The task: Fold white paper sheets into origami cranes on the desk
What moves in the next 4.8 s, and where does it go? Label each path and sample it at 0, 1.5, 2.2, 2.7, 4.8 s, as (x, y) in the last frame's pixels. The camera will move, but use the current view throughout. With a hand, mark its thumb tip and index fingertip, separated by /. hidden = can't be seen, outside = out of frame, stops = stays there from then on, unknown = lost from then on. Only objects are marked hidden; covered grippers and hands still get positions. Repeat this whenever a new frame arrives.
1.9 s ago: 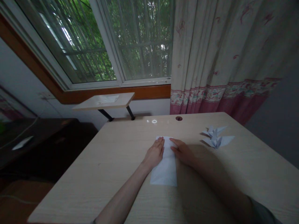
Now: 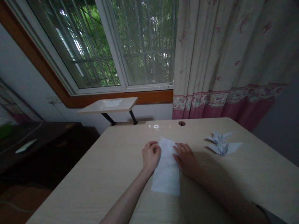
white square paper sheet: (167, 167) (174, 163) (174, 162) (175, 161) (171, 160)
left hand: (157, 147)/(160, 149) (172, 165)/(174, 155) (170, 165)/(174, 152) (173, 163)/(174, 155) (149, 141)/(152, 137)
right hand: (175, 154)/(173, 148) (184, 143)/(176, 137) (181, 149)/(178, 136) (184, 147)/(178, 137) (184, 157)/(176, 152)

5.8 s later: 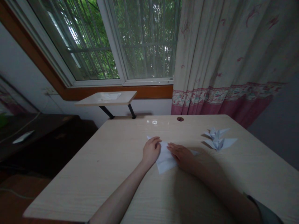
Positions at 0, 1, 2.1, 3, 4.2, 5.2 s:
left hand: (158, 144)/(162, 141) (164, 148)/(163, 140) (165, 148)/(160, 138) (164, 148)/(167, 141) (158, 140)/(160, 136) (157, 141)/(159, 139)
right hand: (176, 154)/(166, 149) (174, 153)/(171, 144) (171, 156)/(170, 144) (171, 156)/(172, 143) (175, 162)/(170, 146) (182, 147)/(177, 142)

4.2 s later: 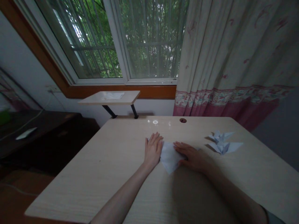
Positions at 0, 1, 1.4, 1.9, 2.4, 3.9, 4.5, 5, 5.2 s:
white square paper sheet: (170, 156) (173, 158) (172, 154) (171, 153) (171, 154) (173, 149) (177, 152) stops
left hand: (161, 141)/(163, 137) (160, 142)/(162, 140) (158, 141)/(156, 136) (159, 146)/(160, 141) (159, 147)/(161, 142) unknown
right hand: (177, 164)/(173, 148) (185, 149)/(180, 144) (187, 147)/(181, 141) (180, 150)/(174, 144) (176, 155)/(172, 145) (173, 156)/(172, 145) (178, 148)/(174, 141) (185, 143)/(183, 134) (185, 142)/(183, 134)

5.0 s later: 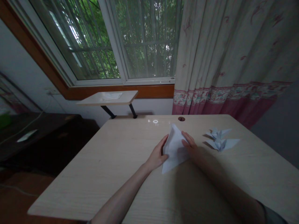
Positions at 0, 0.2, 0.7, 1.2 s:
white square paper sheet: (176, 149) (175, 149) (181, 147) (181, 144)
left hand: (171, 156)/(169, 136) (167, 159)/(167, 135) (176, 162)/(177, 142) (178, 166)/(180, 151)

